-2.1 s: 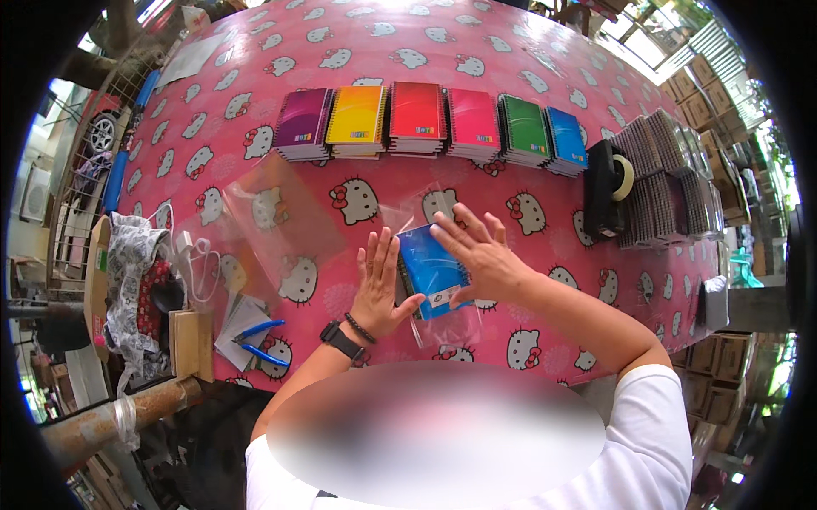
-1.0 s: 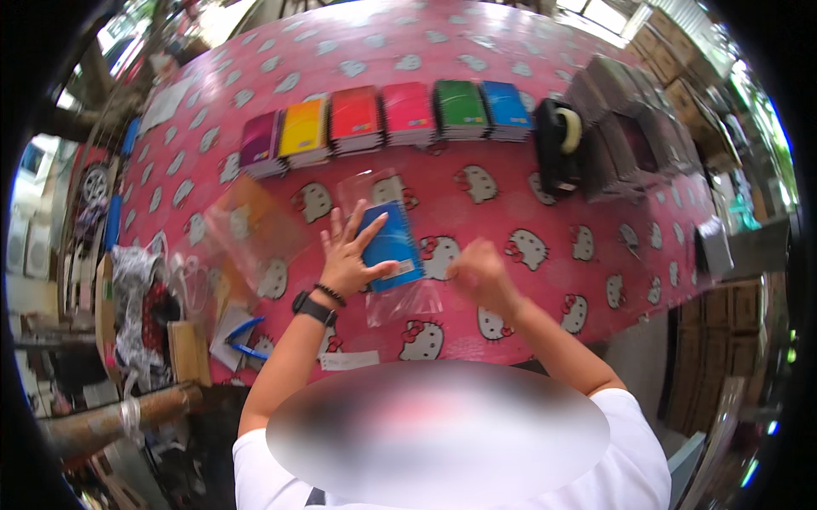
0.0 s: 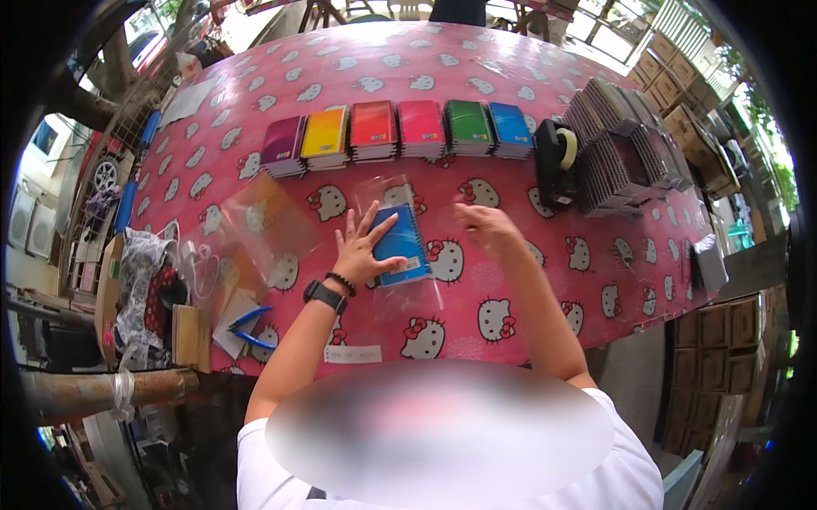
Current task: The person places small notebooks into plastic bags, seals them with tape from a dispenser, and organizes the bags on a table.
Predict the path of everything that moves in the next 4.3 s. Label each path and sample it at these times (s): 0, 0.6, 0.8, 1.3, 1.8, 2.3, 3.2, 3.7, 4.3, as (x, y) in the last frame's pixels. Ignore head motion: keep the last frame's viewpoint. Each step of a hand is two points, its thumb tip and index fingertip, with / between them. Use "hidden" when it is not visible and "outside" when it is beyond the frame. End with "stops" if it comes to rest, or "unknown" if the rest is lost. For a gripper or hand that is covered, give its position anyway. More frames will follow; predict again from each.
right hand: (458, 206)/(458, 215) (412, 253)/(437, 244) (414, 270)/(435, 260) (420, 256)/(429, 196) (441, 278)/(432, 243) (422, 243)/(422, 209) (437, 258)/(425, 233) (441, 273)/(420, 251) (442, 283)/(405, 262)

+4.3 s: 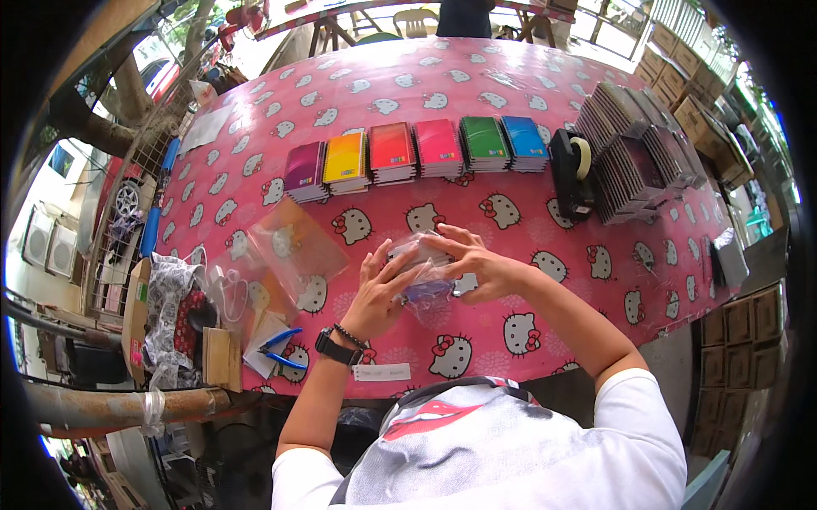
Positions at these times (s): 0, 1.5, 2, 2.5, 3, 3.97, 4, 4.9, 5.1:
left hand: (395, 299)/(426, 267) (410, 313)/(438, 270) (418, 296)/(399, 232) (412, 247)/(413, 244) (418, 289)/(412, 267) (409, 263)/(409, 250) (409, 263)/(409, 250) (401, 295)/(407, 268) (415, 287)/(416, 261)
right hand: (465, 301)/(429, 283) (443, 236)/(451, 241) (477, 253)/(488, 238) (416, 236)/(410, 226) (432, 293)/(424, 281) (422, 261)/(428, 250) (421, 261)/(427, 250) (437, 296)/(434, 288) (595, 198)/(595, 194)

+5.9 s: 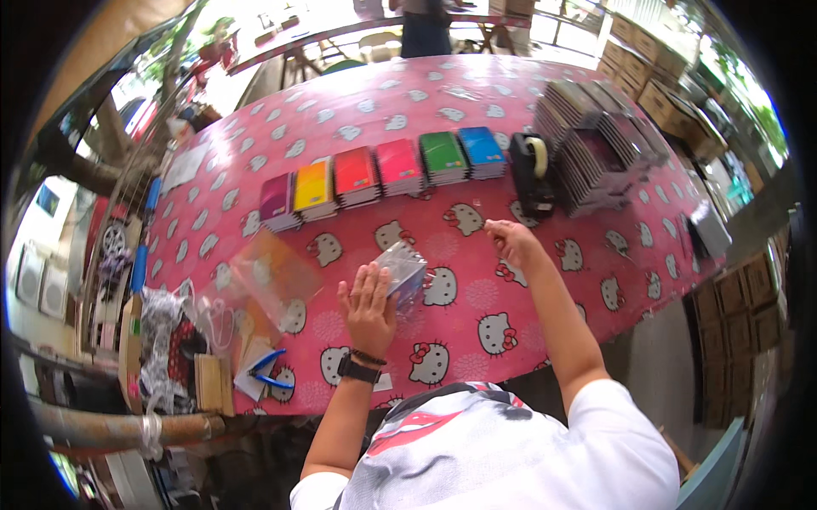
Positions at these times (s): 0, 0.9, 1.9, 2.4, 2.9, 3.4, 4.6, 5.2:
plastic-wrapped notebook bundle: (400, 277) (402, 275) (403, 277) (403, 274) (407, 274) (405, 277) (392, 289) (388, 294)
left hand: (392, 293)/(386, 271) (402, 295)/(393, 263) (408, 287)/(380, 255) (404, 275)/(386, 261) (414, 303)/(393, 263) (399, 325)/(364, 271) (375, 325)/(330, 284) (372, 345)/(382, 301)
right hand: (488, 221)/(489, 224) (411, 274)/(424, 284) (419, 273)/(425, 282) (416, 273)/(423, 280) (418, 288)/(424, 291) (431, 306)/(413, 254) (447, 303)/(438, 257) (446, 315)/(401, 309)

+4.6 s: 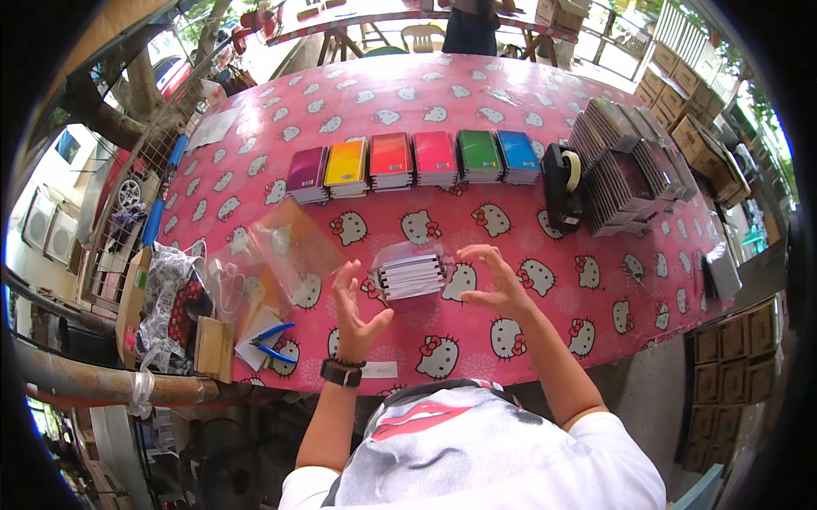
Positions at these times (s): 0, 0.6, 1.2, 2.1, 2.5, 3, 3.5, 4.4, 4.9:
left hand: (390, 310)/(351, 263) (383, 330)/(401, 287) (388, 324)/(418, 286) (387, 324)/(416, 286) (393, 330)/(419, 282) (408, 305)/(408, 270) (413, 304)/(408, 264) (392, 265)/(350, 234) (421, 319)/(412, 281)
right hand: (465, 298)/(462, 251) (461, 310)/(419, 298) (448, 317)/(413, 300) (521, 215)/(519, 220) (392, 272)/(418, 267) (416, 303)/(419, 287) (415, 285)/(410, 267) (405, 270)/(410, 253) (518, 196)/(520, 187)

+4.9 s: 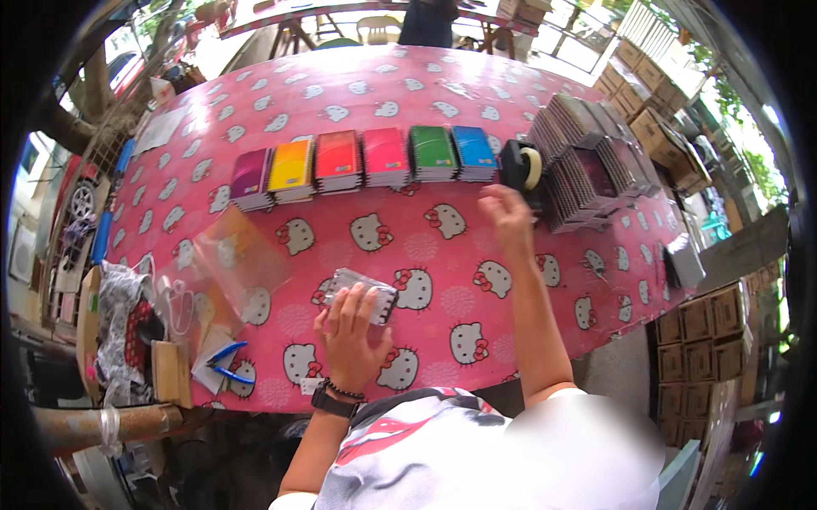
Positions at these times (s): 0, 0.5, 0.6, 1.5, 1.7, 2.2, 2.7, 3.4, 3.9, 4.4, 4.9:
plastic-wrapped notebook bundle: (361, 300) (367, 299) (369, 296) (377, 294) (372, 298) (380, 281) (618, 163) hidden hidden hidden (600, 176)
clear plastic bag: hidden hidden hidden hidden hidden hidden hidden (194, 304) (199, 296) (400, 125) (376, 270)
left hand: (383, 331)/(372, 293) (385, 329)/(376, 291) (391, 329)/(382, 290) (389, 327)/(393, 273) (383, 331)/(388, 280) (386, 273)/(333, 223) (436, 273)/(419, 233) (295, 363)/(294, 357) (245, 363)/(227, 354) (239, 316)/(209, 306) (344, 289)/(337, 273)
right hand: (485, 200)/(487, 189) (547, 218)/(546, 221) (541, 229)/(538, 232) (369, 278)/(377, 260) (366, 284)/(377, 266) (397, 315)/(418, 270) (595, 183)/(625, 163) (255, 304)/(251, 302) (221, 320)/(225, 315) (482, 148)/(478, 154) (384, 313)/(378, 290)

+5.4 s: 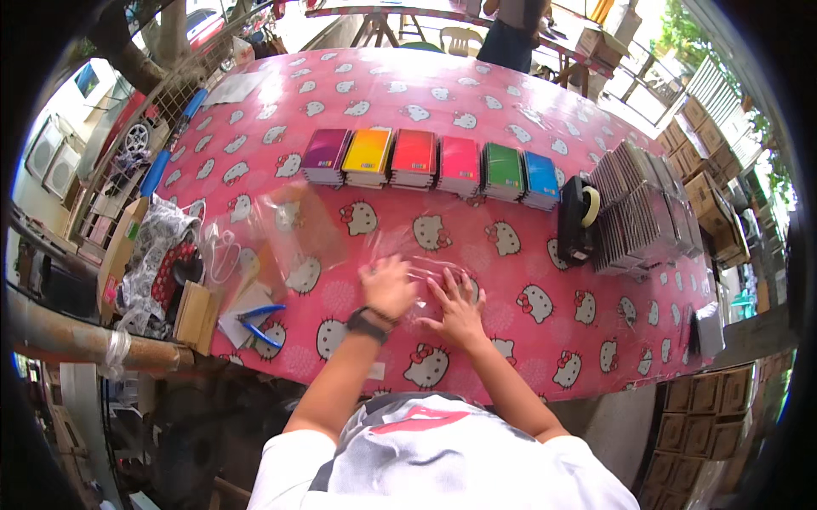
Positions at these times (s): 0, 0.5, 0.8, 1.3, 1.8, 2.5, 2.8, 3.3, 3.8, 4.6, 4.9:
clear plastic bag: (415, 274) (406, 283) (399, 290) stops
purple spiral notebook: (325, 148) (325, 148) (325, 148) (316, 159) (320, 146) (407, 273) (404, 278) (408, 286) (376, 270) hidden hidden
yellow spiral notebook: (368, 150) (368, 150) (368, 150) (368, 150) (368, 150) (376, 146) (406, 229) (408, 262) (406, 271) (396, 247) (396, 245)
red spiral notebook: (414, 152) (414, 152) (414, 152) (414, 152) (414, 152) (414, 152) (414, 152) (417, 151) (417, 167) (415, 282) (416, 282)
left hand: (409, 287)/(406, 264) (413, 279)/(407, 257) (417, 283)/(407, 254) (374, 260)/(354, 242) (366, 252)/(362, 242) (392, 273)/(380, 248) (375, 253)/(361, 241) (398, 282)/(375, 239) (392, 277)/(366, 242) (396, 273)/(376, 244) (397, 273)/(377, 244)
right hand: (419, 323)/(433, 280) (429, 322)/(439, 278) (342, 206)/(342, 186) (323, 179)/(324, 177) (328, 153)/(332, 153) (360, 157)/(357, 146) (433, 236)/(443, 227) (423, 174)/(423, 162) (438, 160)/(433, 155) (473, 187)/(464, 173) (477, 186)/(465, 174)

